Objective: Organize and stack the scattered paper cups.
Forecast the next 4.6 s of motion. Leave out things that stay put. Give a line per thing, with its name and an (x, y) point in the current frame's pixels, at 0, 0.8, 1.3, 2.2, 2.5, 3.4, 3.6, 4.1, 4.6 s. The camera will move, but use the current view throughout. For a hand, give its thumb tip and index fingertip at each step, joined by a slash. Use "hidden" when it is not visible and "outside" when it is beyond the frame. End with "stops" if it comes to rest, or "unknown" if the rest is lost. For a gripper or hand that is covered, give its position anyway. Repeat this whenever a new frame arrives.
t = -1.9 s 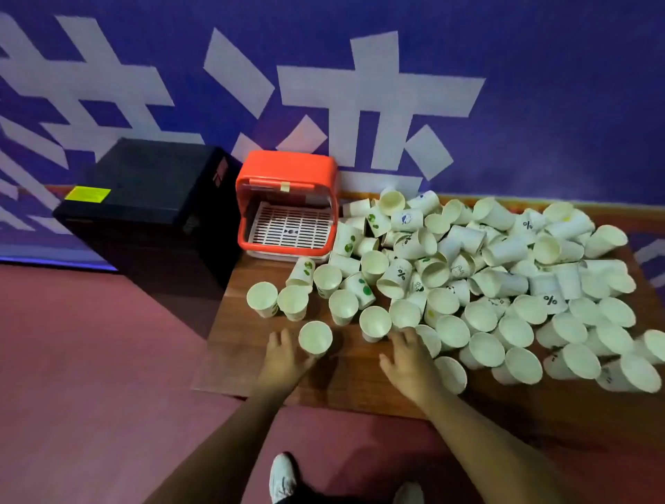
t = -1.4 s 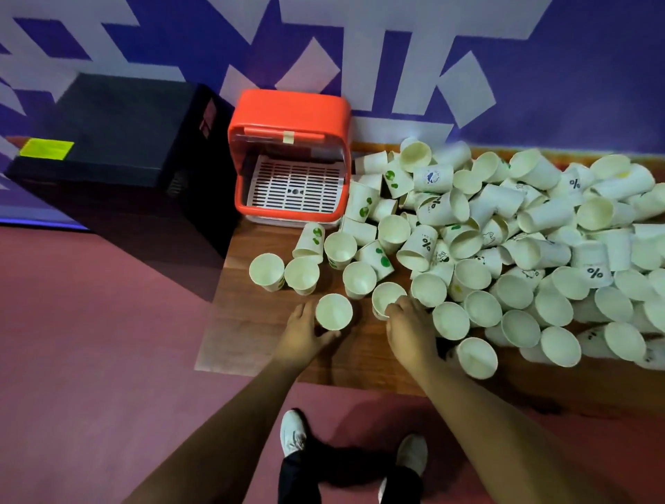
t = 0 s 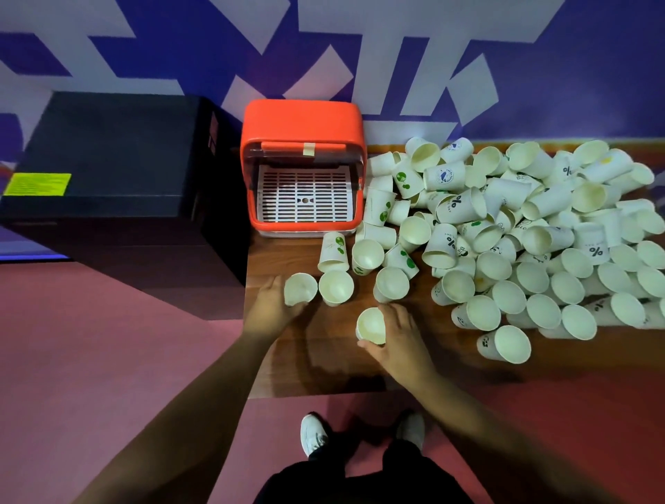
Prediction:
white paper cup: (372, 326) (393, 328) hidden hidden hidden hidden hidden hidden hidden
paper cup with green print: (300, 290) (377, 311) (372, 318) hidden hidden hidden hidden hidden hidden
white paper cup: (336, 288) (336, 288) (336, 288) (338, 285) (336, 282) (368, 315) (371, 306) (372, 313) hidden
white paper cup: (391, 285) (393, 285) (426, 273) (367, 319) (368, 319) hidden hidden hidden hidden
paper cup with green print: (401, 261) (401, 261) (401, 261) (401, 261) (401, 261) (391, 271) (397, 279) (367, 273) (365, 301)
left hand: (307, 304)/(286, 280) (379, 322)/(362, 298) (378, 338)/(355, 303) (341, 308)/(333, 266) (341, 302)/(332, 266) (370, 337)/(368, 296) (382, 326)/(368, 287) (371, 278)/(360, 259) (362, 320)/(358, 284)
right hand: (360, 343)/(379, 304) (411, 306)/(407, 299) (422, 287)/(431, 288) (360, 337)/(366, 289) (385, 300)/(399, 280) (391, 283)/(406, 270) (398, 290)/(409, 276) (384, 296)/(382, 267) (381, 273)/(373, 261)

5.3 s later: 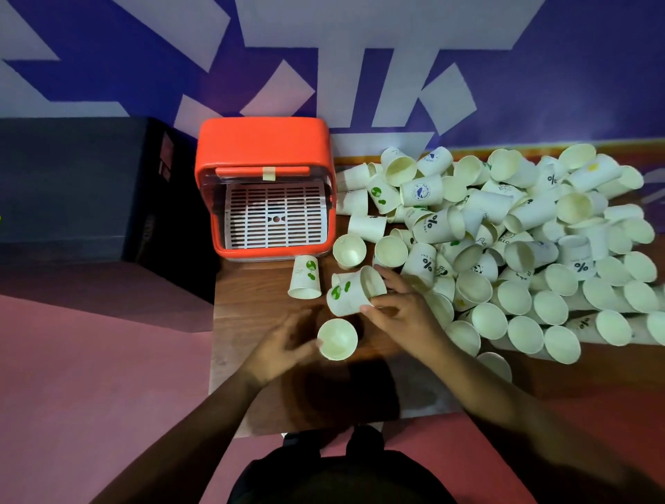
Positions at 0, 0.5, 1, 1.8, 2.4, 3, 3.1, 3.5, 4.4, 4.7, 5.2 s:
paper cup with green print: (355, 291) (338, 337) (339, 337) hidden hidden hidden hidden hidden hidden hidden hidden
paper cup with green print: (306, 276) (306, 275) (306, 280) (333, 325) (338, 343) hidden hidden hidden hidden hidden hidden
paper cup with yellow logo: (342, 279) (342, 279) (371, 328) (381, 310) (372, 327) (339, 344) (340, 345) (347, 356) hidden hidden hidden
paper cup with percent sign: (494, 367) (494, 367) (494, 367) (494, 367) (494, 367) (494, 367) (494, 367) (494, 367) (495, 374) (508, 367) (426, 322)
white paper cup: (461, 339) (461, 339) (461, 339) (461, 339) (461, 339) (461, 339) (461, 339) (461, 339) (459, 347) (460, 355) (344, 325)
left hand: (320, 343)/(313, 313) (310, 284)/(284, 279) (309, 291)/(289, 284) (337, 335)/(335, 299) (340, 336)/(337, 299) (326, 350)/(334, 318) (326, 350)/(333, 319) (360, 337)/(361, 315) (450, 367)/(447, 355) (457, 366)/(464, 365) (357, 350)/(338, 297)
right hand: (362, 309)/(364, 309) (336, 365)/(339, 313) (386, 333)/(373, 300) (372, 317)/(389, 291) (365, 346)/(381, 304) (336, 363)/(353, 320) (336, 364)/(354, 321) (423, 375)/(441, 346) (487, 390)/(507, 356) (500, 384)/(519, 344) (421, 338)/(442, 294)

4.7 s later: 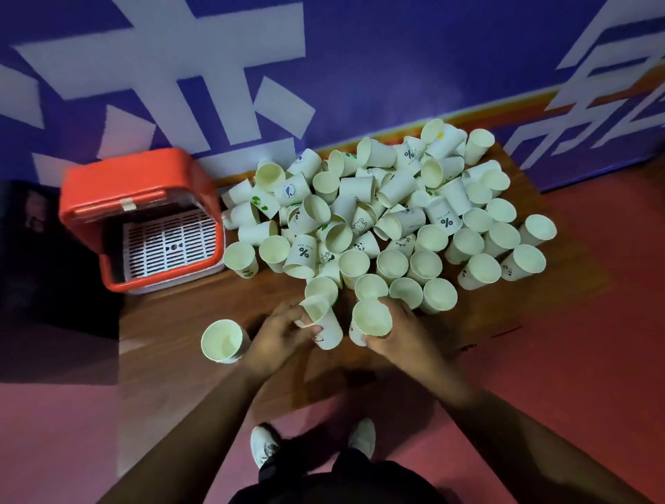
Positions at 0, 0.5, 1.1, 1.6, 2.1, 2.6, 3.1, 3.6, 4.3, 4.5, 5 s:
white paper cup (base of a nested stack): (226, 342) (226, 342) (220, 343) (191, 351) (212, 342) (239, 332) (272, 322) (285, 315) (282, 325) (291, 324) (294, 327)
paper cup with percent sign: (370, 321) (277, 298) (247, 300) (219, 308) hidden hidden hidden hidden hidden hidden hidden
white paper cup: (320, 321) (206, 321) (224, 335) hidden hidden hidden hidden hidden hidden hidden hidden
paper cup with line drawing: (321, 290) (321, 290) (321, 290) (321, 290) (316, 293) (307, 307) (310, 285) hidden hidden hidden hidden
white paper cup: (371, 288) (371, 288) (371, 288) (371, 288) (371, 288) (371, 288) (366, 289) (360, 291) (345, 285) (330, 284) hidden
left hand: (318, 332)/(316, 328) (215, 340)/(195, 297) (231, 364)/(223, 309) (210, 345)/(216, 309) (210, 322)/(227, 308) (243, 310)/(238, 304) (288, 313)/(283, 289) (297, 299)/(294, 287) (296, 314)/(290, 297) (305, 316)/(301, 295) (302, 320)/(300, 299)
right hand: (361, 338)/(377, 299) (268, 313)/(289, 270) (234, 314)/(258, 276) (203, 321)/(216, 299) (288, 310)/(300, 294) (311, 301)/(312, 301) (322, 274)/(320, 274) (348, 291)/(351, 280) (353, 282)/(355, 284) (341, 282)/(342, 281) (350, 291)/(354, 280)

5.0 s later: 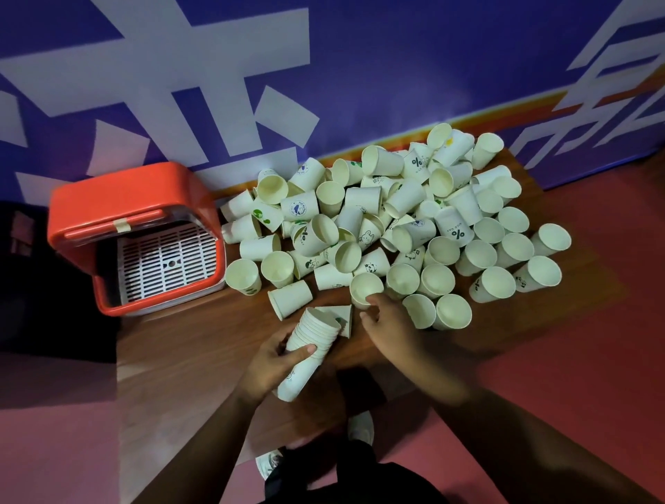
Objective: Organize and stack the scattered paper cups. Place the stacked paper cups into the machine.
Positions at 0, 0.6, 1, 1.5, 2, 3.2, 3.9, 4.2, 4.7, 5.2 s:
white paper cup (base of a nested stack): (306, 356) (300, 369) (301, 363) (265, 365) (172, 322) (127, 256) (121, 253) stops
white paper cup: (366, 290) (360, 281) (312, 319) hidden hidden hidden hidden hidden hidden hidden
paper cup with green print: (336, 320) (336, 320) (336, 320) (336, 320) (336, 320) (336, 320) (336, 320) (336, 320) (336, 320) (332, 336)
left hand: (315, 348)/(311, 325) (308, 356)/(303, 339) (309, 356)/(300, 333) (262, 361)/(251, 341) (166, 335)/(156, 311) (118, 267)/(113, 253) (115, 283)/(113, 274) (174, 310)/(175, 305) (275, 335)/(270, 319) (293, 318)/(282, 292)
right hand: (363, 314)/(367, 301) (371, 293)/(368, 293) (329, 320)/(323, 320) (295, 334)/(293, 326) (181, 331)/(175, 307) (129, 267)/(138, 251) (154, 266)/(158, 250) (233, 291)/(234, 275) (324, 333)/(333, 322) (341, 329)/(352, 336)

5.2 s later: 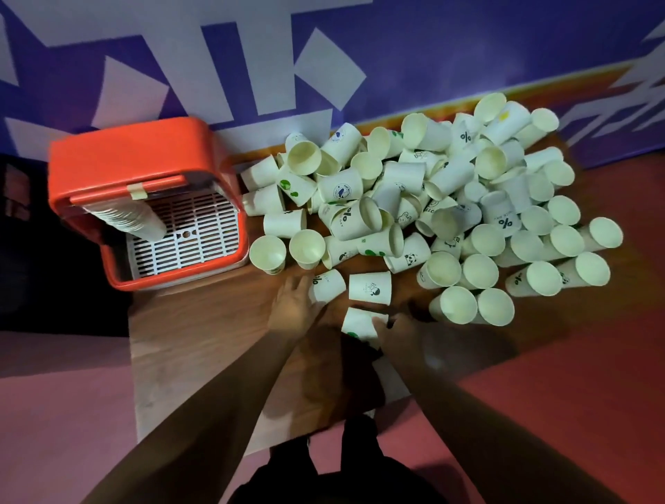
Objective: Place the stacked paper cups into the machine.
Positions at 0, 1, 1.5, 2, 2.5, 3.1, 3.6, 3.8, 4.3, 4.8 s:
paper cup with percent sign: (326, 288) (328, 327) hidden hidden hidden hidden hidden hidden hidden hidden
paper cup with green print: (365, 325) (349, 312) (331, 322) (331, 324) hidden hidden hidden hidden hidden hidden
paper cup with panda print: (370, 288) (370, 288) (370, 288) (365, 275) (382, 269) (346, 322) (336, 329) (336, 329) hidden hidden
paper cup with green print: (268, 255) (268, 255) (272, 259) (279, 295) (328, 327) (324, 338) hidden hidden hidden hidden
white paper cup: (306, 248) (306, 248) (306, 248) (306, 248) (306, 248) (306, 248) (307, 248) (304, 247) (330, 317) (340, 320)
paper cup with green print: (381, 242) (381, 242) (381, 242) (381, 242) (381, 242) (381, 242) (381, 242) (381, 242) (373, 247) (374, 265)
left hand: (323, 303)/(311, 274) (278, 291)/(259, 269) (263, 276)/(259, 264) (280, 306)/(271, 305) (334, 349)/(327, 302) (295, 272)/(284, 244) (303, 267)/(297, 257) (307, 263)/(303, 255) (333, 343)/(332, 285) (347, 346)/(341, 290)
right hand: (375, 319)/(385, 326) (342, 327)/(349, 289) (322, 329)/(338, 289) (379, 281)/(382, 286) (387, 279)/(395, 281) (339, 340)/(343, 287) (346, 298)/(363, 271) (382, 258)/(398, 251) (387, 253)/(391, 259) (381, 275)/(387, 277)

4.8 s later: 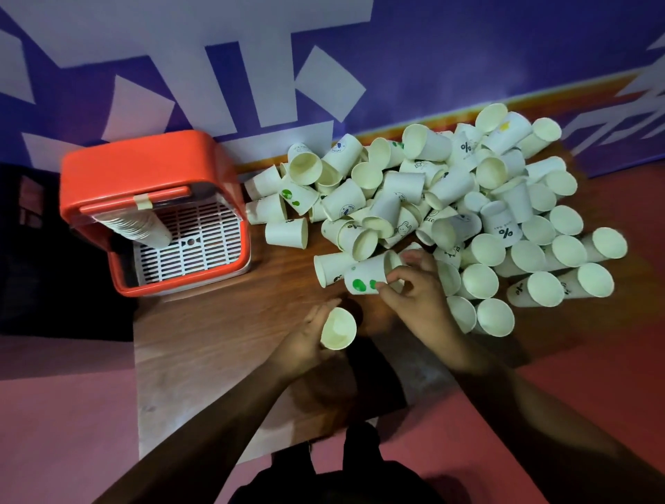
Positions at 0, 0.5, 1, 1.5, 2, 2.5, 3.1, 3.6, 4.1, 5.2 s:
paper cup with green print: (372, 274) (334, 328) (335, 333) (335, 333) hidden hidden hidden hidden hidden hidden
paper cup with panda print: (332, 268) (332, 268) (344, 286) (324, 287) (334, 335) (332, 340) hidden hidden hidden hidden
white paper cup: (460, 314) (460, 314) (460, 314) (440, 321) (397, 296) (357, 335) (349, 340) (357, 348) hidden hidden
white paper cup: (494, 318) (494, 318) (494, 318) (494, 318) (494, 318) (494, 318) (494, 318) (491, 317) (489, 317) (354, 328)
paper cup with dark print: (448, 279) (448, 279) (448, 279) (448, 279) (448, 279) (448, 279) (448, 279) (448, 279) (438, 280) (306, 301)
left hand: (345, 355)/(339, 299) (298, 293)/(296, 268) (327, 295)/(331, 258) (321, 292)/(310, 271) (344, 357)/(340, 308) (322, 356)/(318, 309) (336, 350)/(339, 318) (398, 303)/(400, 288) (425, 295)/(424, 278) (317, 305)/(291, 275)
right hand: (377, 285)/(384, 287) (326, 352)/(332, 296) (433, 320)/(441, 317) (444, 339)/(447, 345) (407, 307)/(412, 303) (371, 346)/(377, 341) (351, 359)/(353, 322) (485, 334)/(496, 328) (492, 331)/(490, 332) (350, 358)/(357, 302)

